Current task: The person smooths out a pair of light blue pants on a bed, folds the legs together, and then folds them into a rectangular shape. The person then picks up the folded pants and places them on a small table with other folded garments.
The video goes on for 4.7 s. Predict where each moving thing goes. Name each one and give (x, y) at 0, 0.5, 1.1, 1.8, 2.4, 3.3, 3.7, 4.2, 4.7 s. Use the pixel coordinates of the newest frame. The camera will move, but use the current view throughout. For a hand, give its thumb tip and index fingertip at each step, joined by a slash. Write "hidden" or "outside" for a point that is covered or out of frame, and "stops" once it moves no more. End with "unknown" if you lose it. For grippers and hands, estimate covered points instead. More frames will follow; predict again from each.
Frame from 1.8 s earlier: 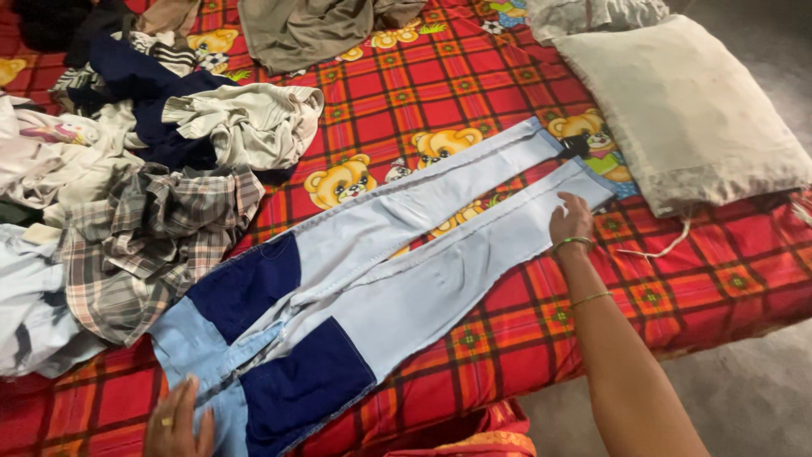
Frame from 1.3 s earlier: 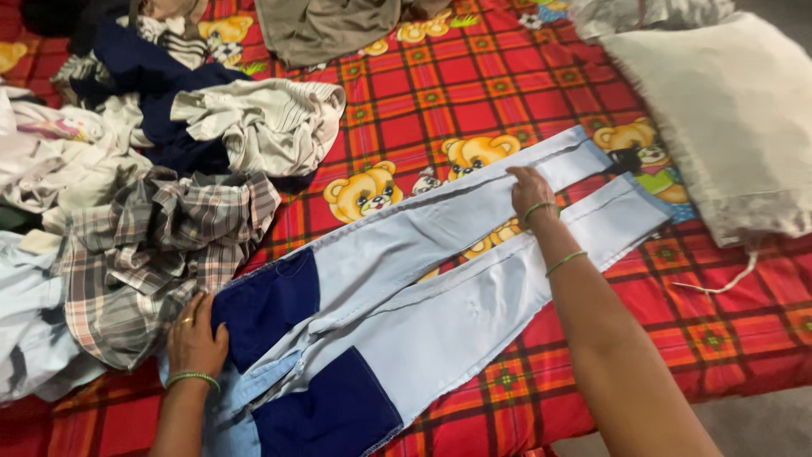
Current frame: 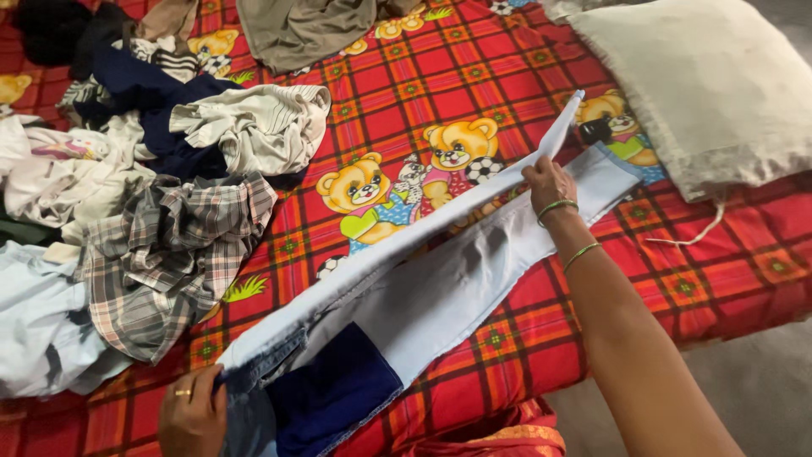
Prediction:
light blue pants: (400, 279) (409, 296) (429, 304) (446, 302) (434, 304) stops
left hand: (224, 385)/(218, 365) (256, 445)/(263, 417) outside outside outside (268, 415)/(243, 388) (267, 412)/(243, 384) (266, 409)/(244, 383) (271, 409)/(251, 380)
right hand: (533, 181)/(526, 177) (569, 223)/(559, 220) (579, 229)/(568, 228) (437, 372)/(427, 362) (428, 374)/(417, 373) (273, 413)/(264, 376) (267, 414)/(260, 377) (270, 410)/(261, 374) (274, 409)/(264, 376)

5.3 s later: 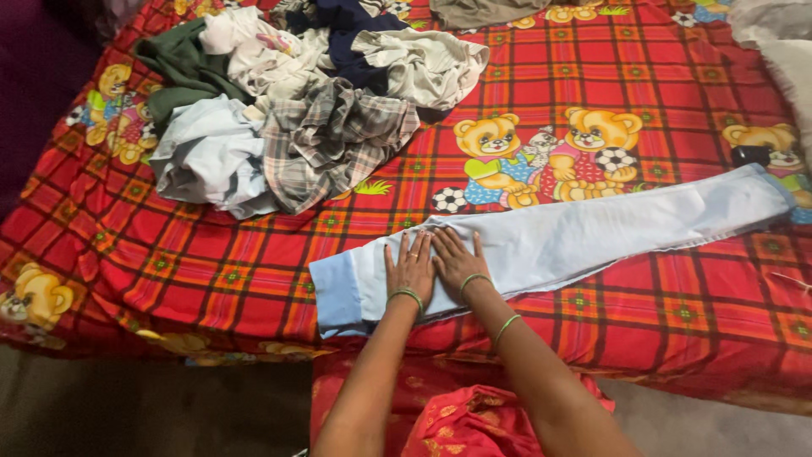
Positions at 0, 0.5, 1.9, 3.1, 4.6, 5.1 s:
left hand: (432, 260)/(426, 233) (498, 245)/(494, 217) (656, 217)/(660, 191) (691, 210)/(702, 188) (666, 222)/(663, 192) (666, 225)/(663, 193)
right hand: (437, 259)/(435, 235) (503, 242)/(501, 217) (664, 202)/(676, 177) (722, 182)/(747, 162) (764, 200)/outside (706, 185)/(729, 165)

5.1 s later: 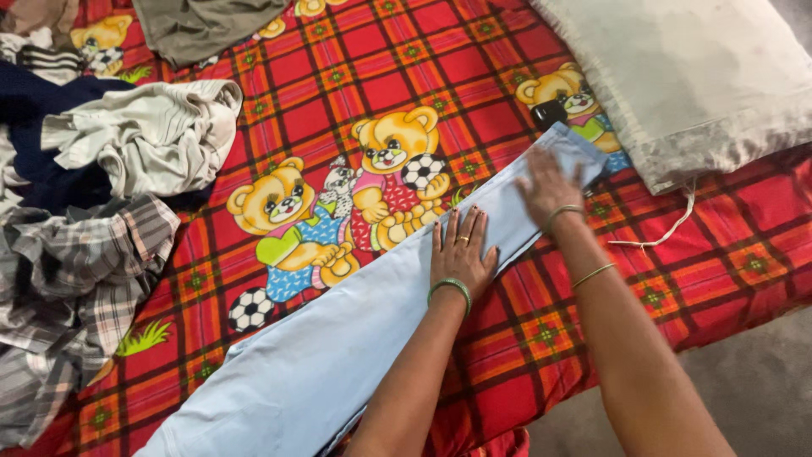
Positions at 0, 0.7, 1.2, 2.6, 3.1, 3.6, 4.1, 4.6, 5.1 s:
left hand: (495, 248)/(481, 211) (466, 262)/(448, 229) (389, 298)/(360, 265) (340, 351)/(314, 318) (296, 382)/(265, 351) (338, 349)/(309, 317) (416, 287)/(404, 255) (462, 286)/(455, 250) (469, 287)/(466, 252)
right hand: (521, 178)/(535, 147) (466, 245)/(461, 212) (497, 202)/(511, 171) (376, 307)/(373, 271) (323, 366)/(316, 328) (403, 285)/(408, 249) (439, 255)/(439, 223) (542, 200)/(577, 170) (576, 168)/(602, 161)

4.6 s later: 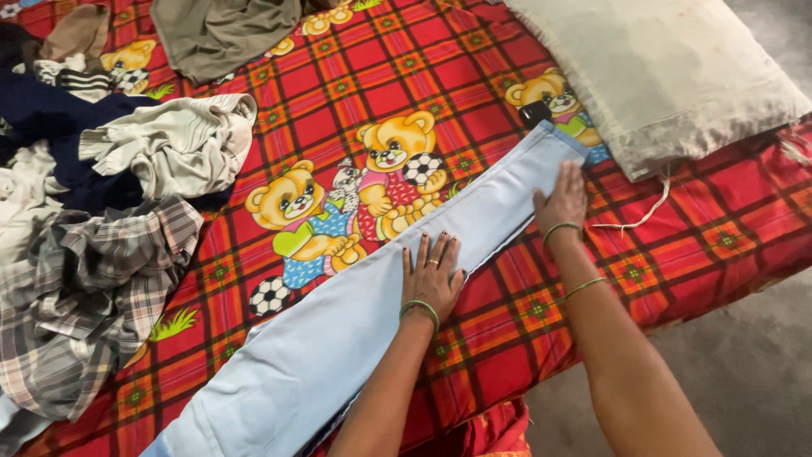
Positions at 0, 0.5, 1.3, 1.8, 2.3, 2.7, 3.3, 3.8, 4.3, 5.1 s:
light blue pants: (374, 294) (377, 290) (355, 319) (330, 361) (328, 369) (324, 369) (318, 364) stops
left hand: (461, 272)/(454, 239) (468, 273)/(464, 240) (468, 280)/(462, 247) (461, 328)/(445, 294) (448, 367)/(443, 340) (424, 324)/(423, 292) (426, 291)/(401, 257) (427, 309)/(390, 273) (425, 322)/(395, 283) (400, 306)/(362, 282)
right hand: (537, 191)/(569, 160) (568, 159)/(593, 152) (510, 194)/(508, 180) (449, 286)/(439, 272) (423, 331)/(410, 315) (434, 281)/(425, 257) (441, 245)/(446, 214) (440, 244)/(446, 212) (413, 291)/(408, 260) (453, 234)/(471, 203)

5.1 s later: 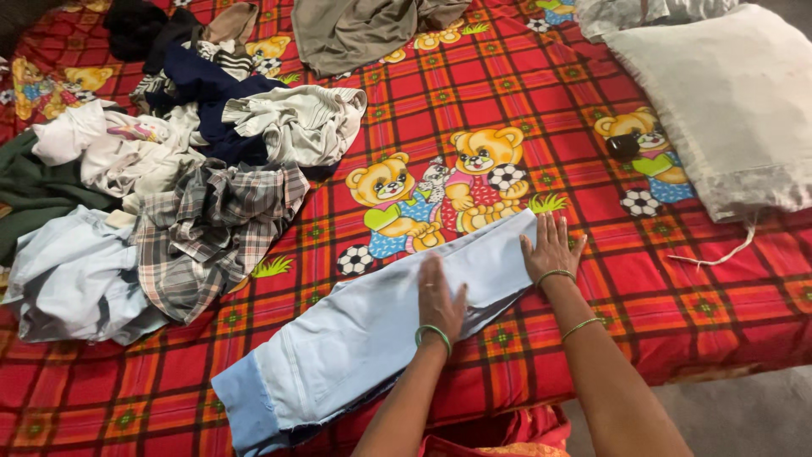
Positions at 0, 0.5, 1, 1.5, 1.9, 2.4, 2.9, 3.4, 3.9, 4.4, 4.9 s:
light blue pants: (383, 320) (388, 323) (383, 327) (383, 327) (383, 327) (383, 327) (395, 319) (393, 322) (395, 313) (375, 314) (347, 343)
left hand: (466, 289)/(437, 259) (442, 269)/(426, 239) (468, 275)/(461, 245) (470, 283)/(458, 251) (470, 304)/(451, 269) (469, 307)/(447, 271) (468, 314)/(448, 280) (467, 314)/(447, 281) (459, 320)/(445, 287) (437, 309)/(428, 284) (325, 321)/(347, 303)
right hand: (523, 238)/(545, 214) (509, 249)/(528, 220) (492, 243)/(501, 215) (507, 248)/(521, 222) (511, 268)/(526, 242) (531, 257)/(552, 232) (557, 243)/(561, 240) (511, 273)/(511, 265) (494, 272)/(505, 257) (467, 270)/(473, 257) (410, 341)/(389, 318)

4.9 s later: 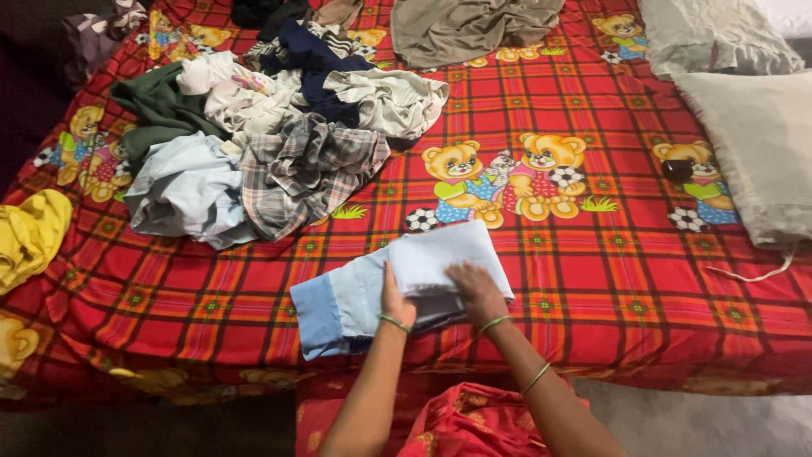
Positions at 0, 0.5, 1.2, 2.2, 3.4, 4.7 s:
light blue pants: (403, 287) (400, 283) (404, 285) (404, 285) (402, 286) (467, 266)
left hand: (390, 263)/(407, 254) (394, 286)/(372, 261) (440, 272)/(430, 247) (440, 273)/(431, 245) (418, 282)/(398, 253) (484, 276)/(475, 246)
right hand: (464, 291)/(450, 266) (455, 301)/(437, 282) (442, 265)/(442, 240) (443, 261)/(445, 236) (472, 252)/(493, 238) (549, 255)/(553, 258)

